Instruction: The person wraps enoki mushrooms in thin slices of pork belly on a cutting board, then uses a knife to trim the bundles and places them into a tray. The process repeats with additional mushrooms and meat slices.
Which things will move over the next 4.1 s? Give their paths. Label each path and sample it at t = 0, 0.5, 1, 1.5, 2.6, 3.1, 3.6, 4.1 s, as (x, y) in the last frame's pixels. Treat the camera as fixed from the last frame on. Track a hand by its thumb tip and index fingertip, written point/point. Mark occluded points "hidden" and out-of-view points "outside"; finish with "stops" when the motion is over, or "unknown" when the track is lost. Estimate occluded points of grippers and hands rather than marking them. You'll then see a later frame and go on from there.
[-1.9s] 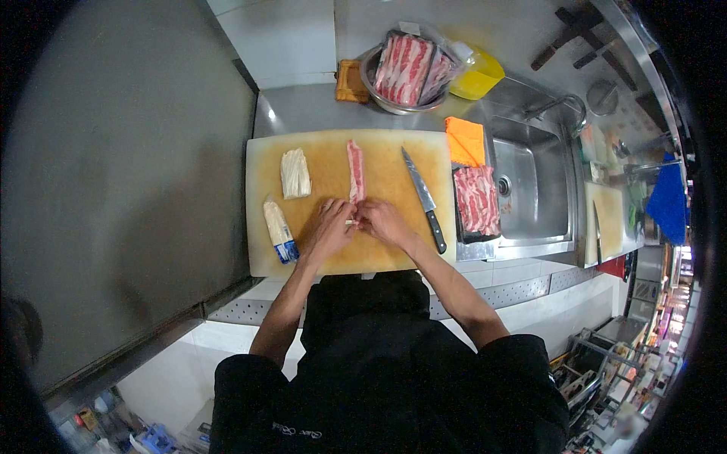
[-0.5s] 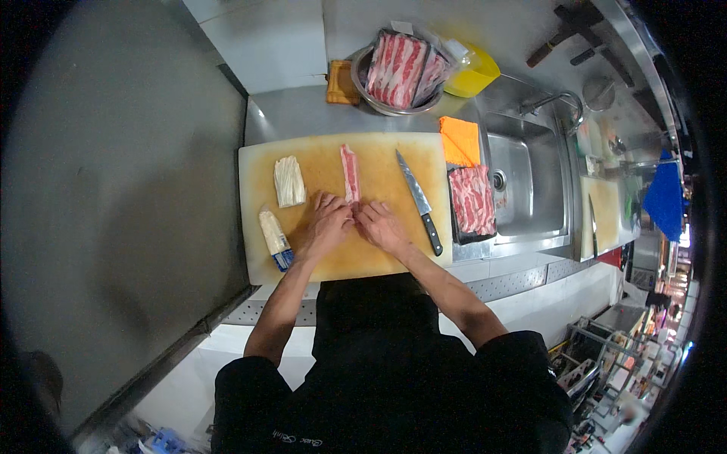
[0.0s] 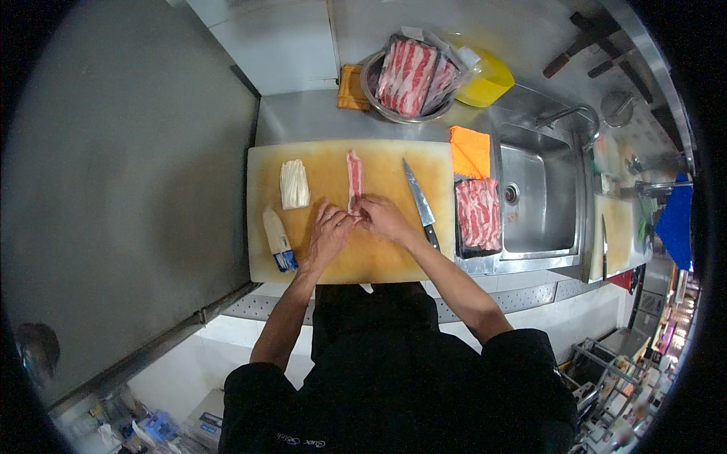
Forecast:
pork belly and enoki roll: (354, 193) (356, 189) (358, 184) (356, 183) (357, 176) (360, 175) (357, 172) (351, 216)
black-handled kitchen knife: (423, 208) (423, 208) (423, 208) (423, 208) (423, 208) (423, 208) (424, 209) (395, 228)
left hand: (353, 226)/(353, 220) (355, 221)/(353, 212) (355, 213)/(354, 208) (357, 213)/(356, 207) (356, 195)/(354, 186) (354, 196)/(360, 187) (357, 192)/(355, 185) (343, 229)/(343, 218)
right hand: (361, 222)/(359, 209) (362, 220)/(361, 209) (365, 219)/(364, 202) (363, 205)/(364, 200) (363, 202)/(364, 188) (379, 183)/(379, 171) (430, 244)/(442, 222) (414, 249)/(406, 228)

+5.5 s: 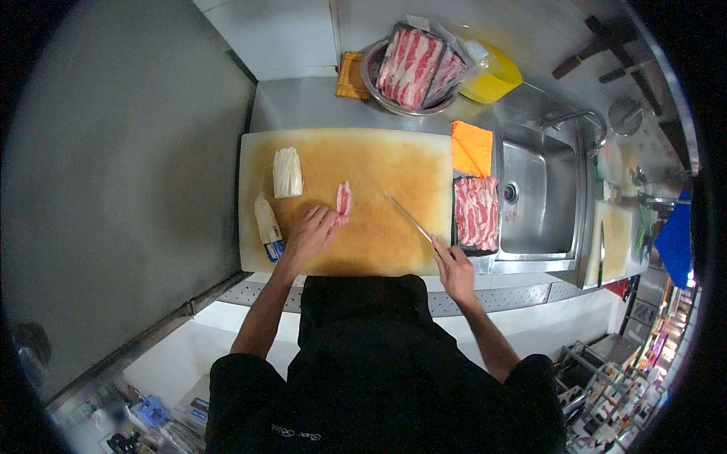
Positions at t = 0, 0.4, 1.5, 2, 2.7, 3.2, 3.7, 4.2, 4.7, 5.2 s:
pork belly and enoki roll: (343, 208) (333, 227) (374, 163) (374, 142) (417, 149) (437, 150) stops
black-handled kitchen knife: (420, 229) (406, 211) (405, 216) (405, 216) (409, 220) stops
left hand: (331, 227)/(334, 218) (331, 221)/(340, 217) (367, 164)/(363, 158) (359, 164)/(366, 161) (414, 152)/(408, 158) (432, 159)/(411, 144) (351, 238)/(347, 231) (340, 236)/(338, 231) (454, 215)/(454, 202) (486, 192)/(486, 187)
right hand: (438, 258)/(434, 237) (391, 235)/(397, 214) (462, 247)/(467, 244) (464, 246)/(471, 244) (405, 251)/(417, 239) (456, 226)/(458, 226) (479, 176)/(485, 176) (475, 173)/(481, 172) (490, 197)/(490, 193) (503, 192)/(494, 192)

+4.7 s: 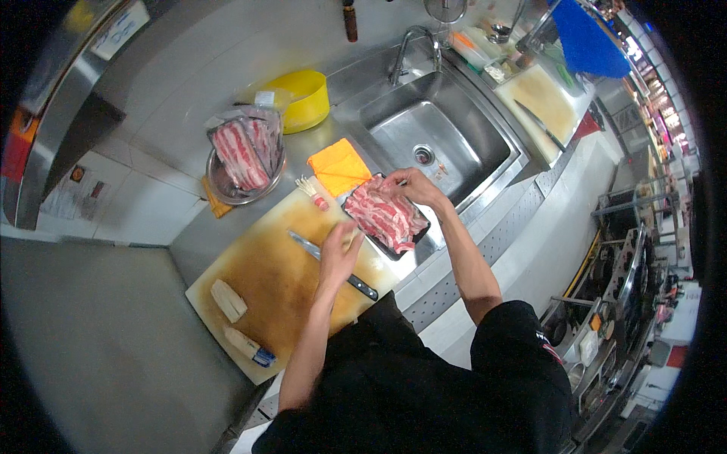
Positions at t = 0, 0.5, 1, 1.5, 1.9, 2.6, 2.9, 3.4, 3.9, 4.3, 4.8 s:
long thin pork belly slice: (387, 188) (392, 185) (386, 182) (382, 184) (381, 188) (402, 179) (403, 184) (372, 218) (288, 299) (282, 285) (278, 297)
left hand: (361, 235)/(354, 224) (380, 188)/(378, 183) (373, 186)/(366, 181) (377, 195)/(373, 191) (360, 197)/(359, 194) (384, 186)/(382, 179) (396, 195)/(394, 183) (380, 236)/(377, 234) (331, 313)/(334, 310) (329, 316)/(331, 315) (322, 337)/(323, 340)
right hand: (387, 190)/(384, 186) (393, 175)/(388, 181) (385, 186)/(382, 190) (384, 191)/(381, 194) (388, 186)/(385, 188) (401, 168)/(400, 171) (409, 176)/(411, 169) (384, 202)/(363, 181) (278, 265)/(262, 264) (265, 241)/(260, 240) (248, 240)/(246, 236)

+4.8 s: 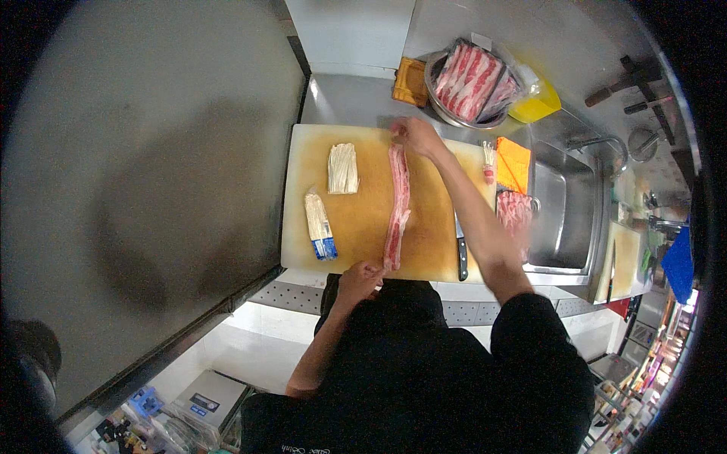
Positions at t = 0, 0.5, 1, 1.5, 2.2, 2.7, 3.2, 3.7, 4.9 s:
small bunch of enoki mushrooms: hidden hidden (361, 175) (367, 175) (373, 173) (372, 172) (409, 202) (403, 255) (400, 254)
left hand: (382, 271)/(375, 273) (338, 182)/(330, 173) (342, 186)/(331, 177) (350, 183)/(346, 170) (360, 179)/(355, 156) (364, 170)/(362, 164) (355, 167)/(352, 159) (385, 259)/(391, 247) (373, 272)/(378, 267)
right hand: (396, 139)/(396, 134) (348, 172)/(361, 171) (356, 169)/(367, 171) (367, 171)/(368, 175) (368, 172)/(371, 173) (372, 170)/(372, 169) (410, 201)/(407, 197) (405, 257)/(403, 254) (407, 274)/(406, 260)

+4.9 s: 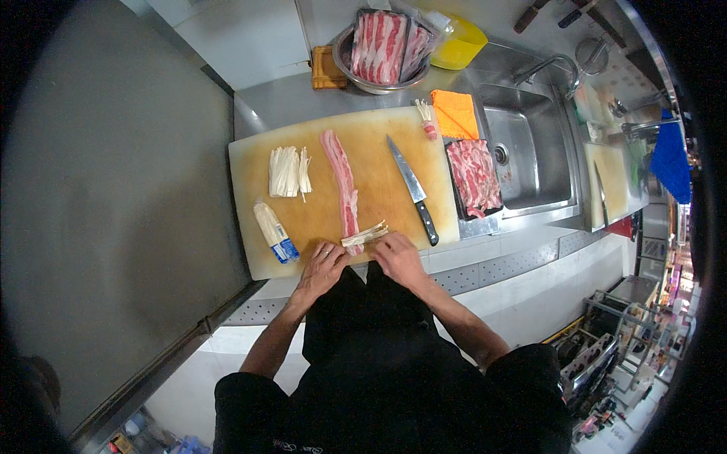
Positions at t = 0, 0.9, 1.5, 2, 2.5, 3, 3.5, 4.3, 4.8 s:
long thin pork belly slice: (345, 191) (345, 190) (344, 185) (344, 185) (345, 186) (343, 183) (339, 175) stops
left hand: (342, 261)/(346, 255) (353, 259)/(349, 240) (348, 235)/(347, 231) (348, 238)/(346, 229) (351, 241)/(345, 236) (345, 231)/(340, 227) (341, 235)/(334, 228) (348, 223)/(344, 210) (338, 227)/(332, 221)
right hand: (376, 255)/(370, 241) (358, 252)/(361, 242) (364, 222)/(361, 214) (358, 240)/(358, 229) (359, 242)/(358, 225) (354, 231)/(355, 213) (341, 227)/(344, 219) (333, 224)/(337, 211) (338, 210)/(342, 206)

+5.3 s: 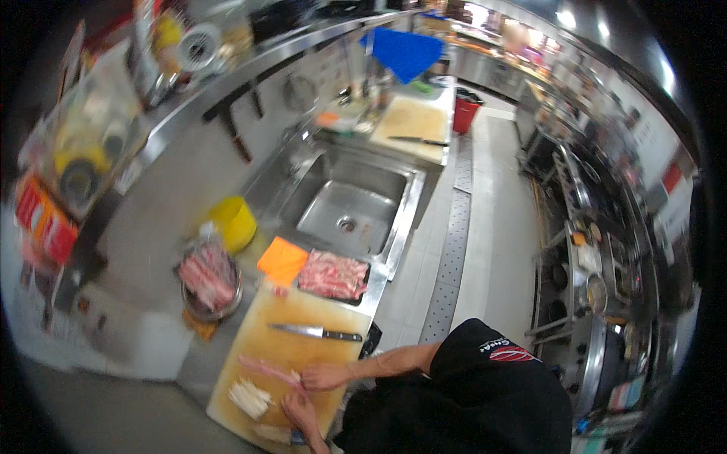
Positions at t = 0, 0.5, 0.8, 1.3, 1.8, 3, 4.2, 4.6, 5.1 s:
left hand: (307, 391)/(300, 390) (313, 389)/(307, 389) (312, 388)/(306, 388) (313, 389)/(307, 387) (310, 388)/(300, 384) (303, 382)/(298, 381) (295, 379)/(286, 373) (294, 379)/(289, 375) (290, 380)/(282, 373)
right hand: (313, 387)/(309, 382) (317, 385)/(309, 380) (319, 384)/(309, 379) (313, 382)/(302, 378) (316, 383)/(306, 380) (307, 374)/(298, 368) (298, 370)/(293, 365) (290, 372)/(283, 362) (292, 367)/(286, 364)

